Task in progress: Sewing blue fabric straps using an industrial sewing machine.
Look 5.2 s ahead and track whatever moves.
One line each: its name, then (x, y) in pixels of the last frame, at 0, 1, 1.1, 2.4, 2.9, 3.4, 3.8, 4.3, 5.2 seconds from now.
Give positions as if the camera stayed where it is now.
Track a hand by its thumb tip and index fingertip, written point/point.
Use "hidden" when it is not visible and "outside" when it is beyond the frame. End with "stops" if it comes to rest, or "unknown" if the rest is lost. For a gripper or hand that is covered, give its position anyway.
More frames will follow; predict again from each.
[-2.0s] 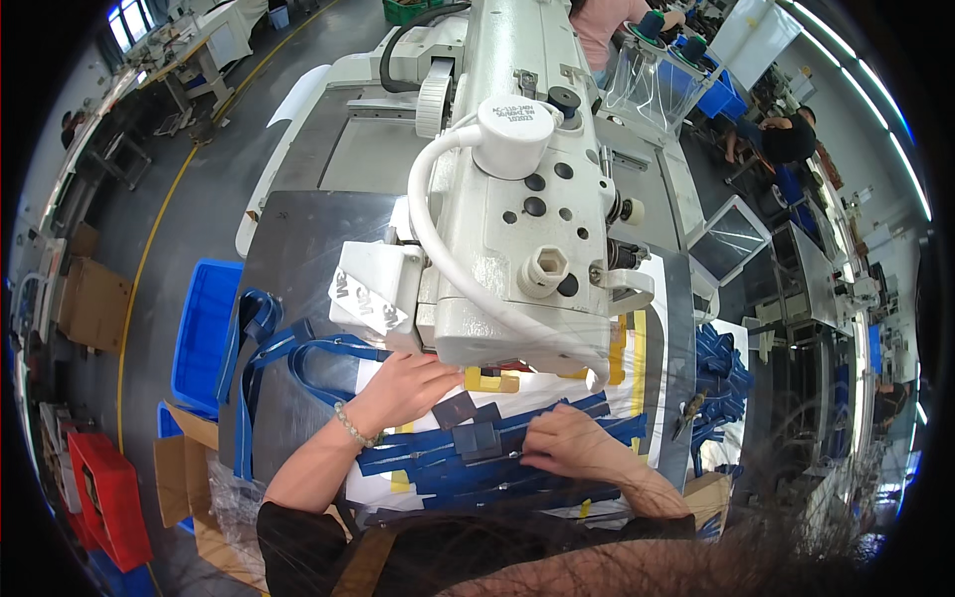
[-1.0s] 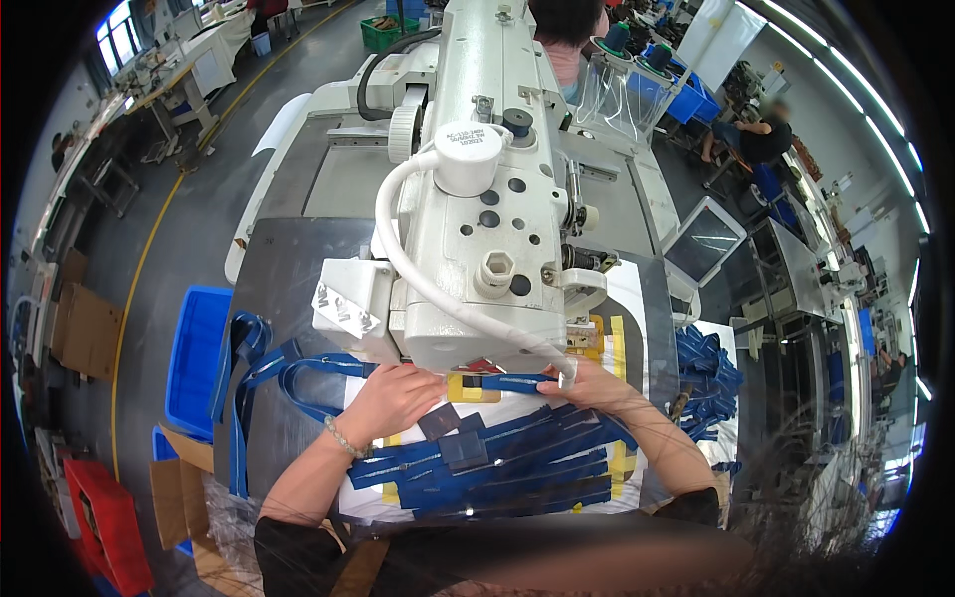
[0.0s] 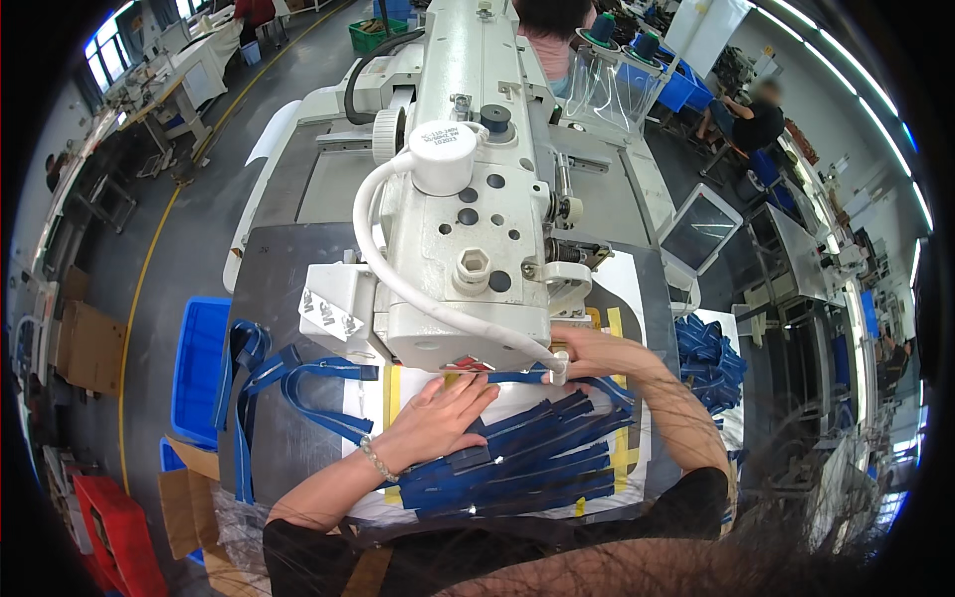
short blue fabric strap: (585, 379) (612, 359) (615, 359) (608, 364) stops
left hand: (486, 439)/(493, 391) (451, 435)/(465, 422) (449, 436)/(463, 423) (469, 454)/(480, 406) (469, 456)/(481, 407) (467, 453)/(478, 409) (469, 455)/(483, 406) (473, 457)/(483, 403) (479, 461)/(484, 403)
right hand: (546, 377)/(542, 354) (495, 310)/(501, 289) (498, 311)/(502, 294) (530, 396)/(511, 378) unknown

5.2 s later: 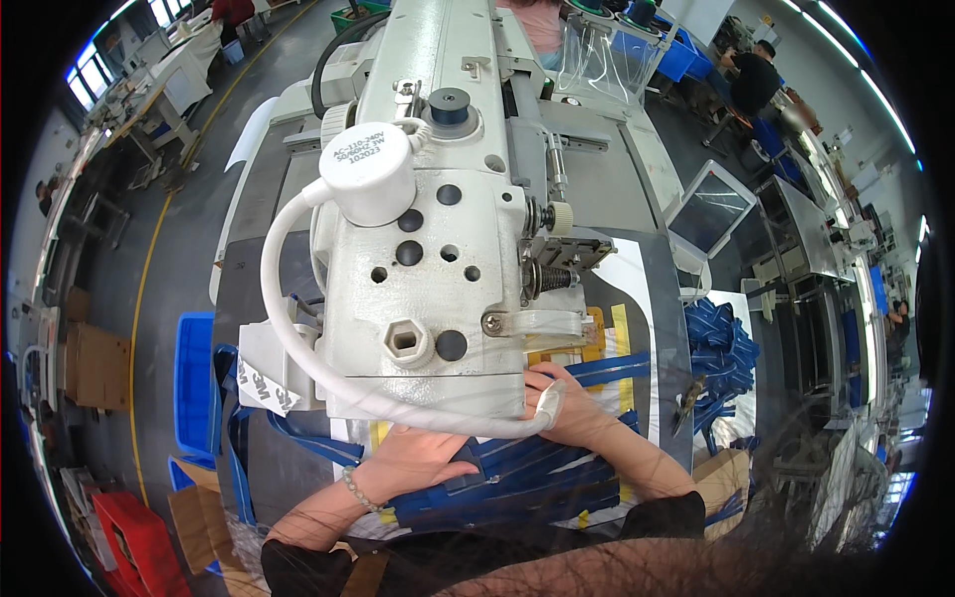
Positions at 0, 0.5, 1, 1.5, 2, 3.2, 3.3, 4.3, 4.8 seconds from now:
short blue fabric strap: (609, 369) (603, 371) (617, 368) (624, 369) (625, 368) (614, 371) (615, 372) (626, 368) (630, 368)
left hand: (476, 477)/(479, 416) (464, 461)/(473, 421) (435, 430)/(441, 411) (438, 417)/(446, 404) (430, 408)/(457, 399) (433, 409)/(452, 396) (431, 409)/(449, 397) (433, 409)/(448, 402) (425, 404)/(456, 394)
right hand: (522, 409)/(496, 396) (508, 421)/(491, 401) (512, 417)/(494, 406) (513, 420)/(497, 408) (506, 419)/(495, 402) (492, 409)/(475, 392) (488, 413)/(471, 394) (534, 411)/(520, 402) (535, 411)/(519, 402)

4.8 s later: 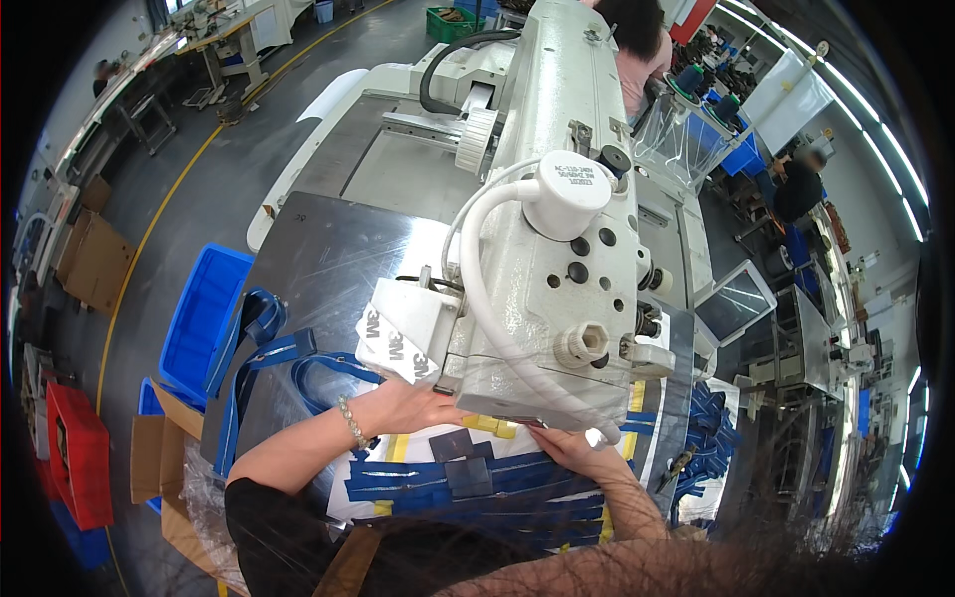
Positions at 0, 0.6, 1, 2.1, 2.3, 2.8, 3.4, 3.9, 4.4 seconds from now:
left hand: (445, 409)/(478, 407) (447, 406)/(476, 408) (452, 404)/(483, 402) (449, 414)/(486, 411) (451, 413)/(487, 408) (451, 408)/(483, 404) (447, 417)/(476, 415) (456, 425)/(485, 413) (451, 415)/(476, 405)
right hand: (542, 442)/(532, 430) (524, 425)/(507, 418) (511, 410)/(504, 404) (519, 404)/(498, 400) (512, 407)/(489, 402) (513, 398)/(491, 401) (548, 435)/(537, 425) (534, 430)/(517, 416) (511, 401)/(492, 396)

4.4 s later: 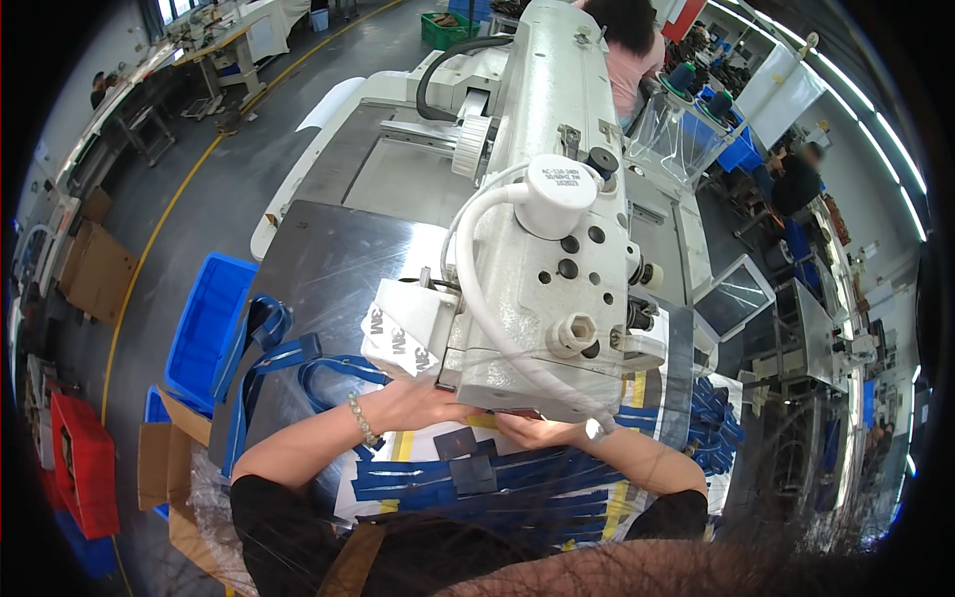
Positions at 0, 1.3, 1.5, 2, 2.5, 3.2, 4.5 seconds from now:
right hand: (514, 400)/(495, 396) (539, 408)/(518, 405) (539, 395)/(514, 402) (535, 410)/(514, 405) (509, 409)/(494, 408) (540, 424)/(523, 421) (524, 432)/(508, 421)

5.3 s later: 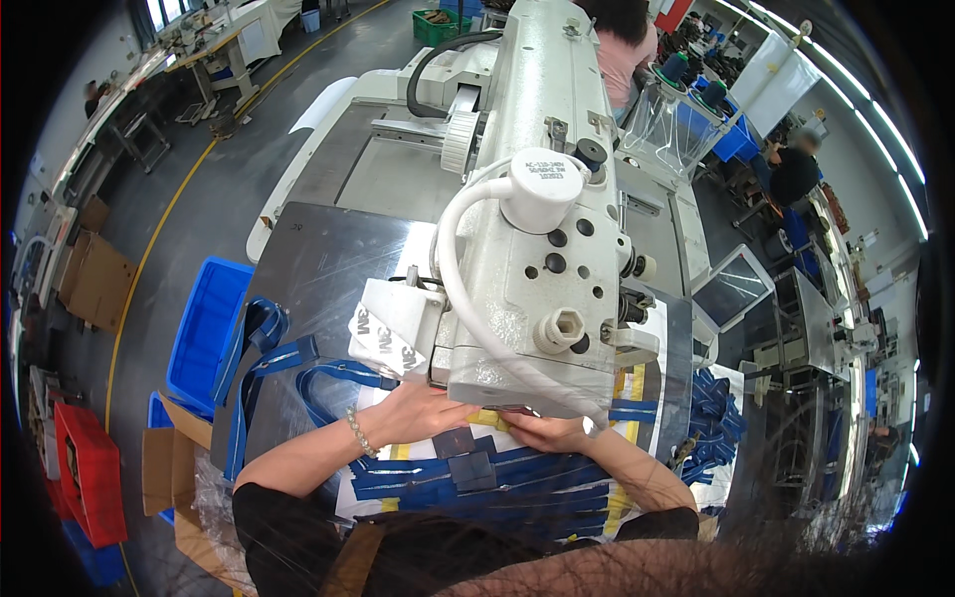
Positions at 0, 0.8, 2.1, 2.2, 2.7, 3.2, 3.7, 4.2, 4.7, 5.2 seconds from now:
left hand: (458, 426)/(475, 407) (461, 417)/(473, 407) (452, 415)/(463, 409) (452, 415)/(462, 408) (454, 412)/(466, 403) (449, 413)/(457, 409) (461, 421)/(450, 413) (455, 427)/(470, 408) (453, 419)/(478, 401) (458, 416)/(482, 396)
right hand: (517, 428)/(506, 415) (511, 395)/(486, 396) (541, 424)/(524, 417) (539, 425)/(521, 418) (523, 418)/(500, 406) (518, 412)/(497, 398) (518, 430)/(501, 410) (516, 432)/(504, 414) (519, 430)/(505, 416) (527, 432)/(515, 415)

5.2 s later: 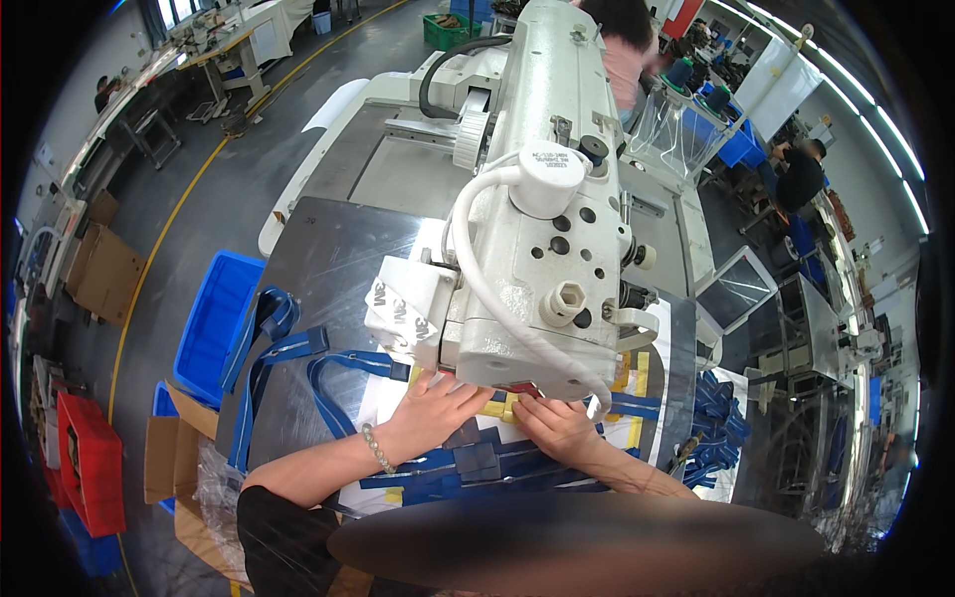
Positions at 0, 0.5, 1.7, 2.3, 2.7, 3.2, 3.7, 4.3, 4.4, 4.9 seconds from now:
left hand: (463, 408)/(487, 388) (469, 412)/(487, 385) (457, 413)/(471, 404) (461, 418)/(474, 408) (462, 413)/(477, 402) (465, 416)/(471, 394) (463, 417)/(471, 401) (465, 412)/(480, 403) stops
right hand: (531, 426)/(520, 408) (525, 427)/(517, 407) (518, 391)/(498, 389) unknown

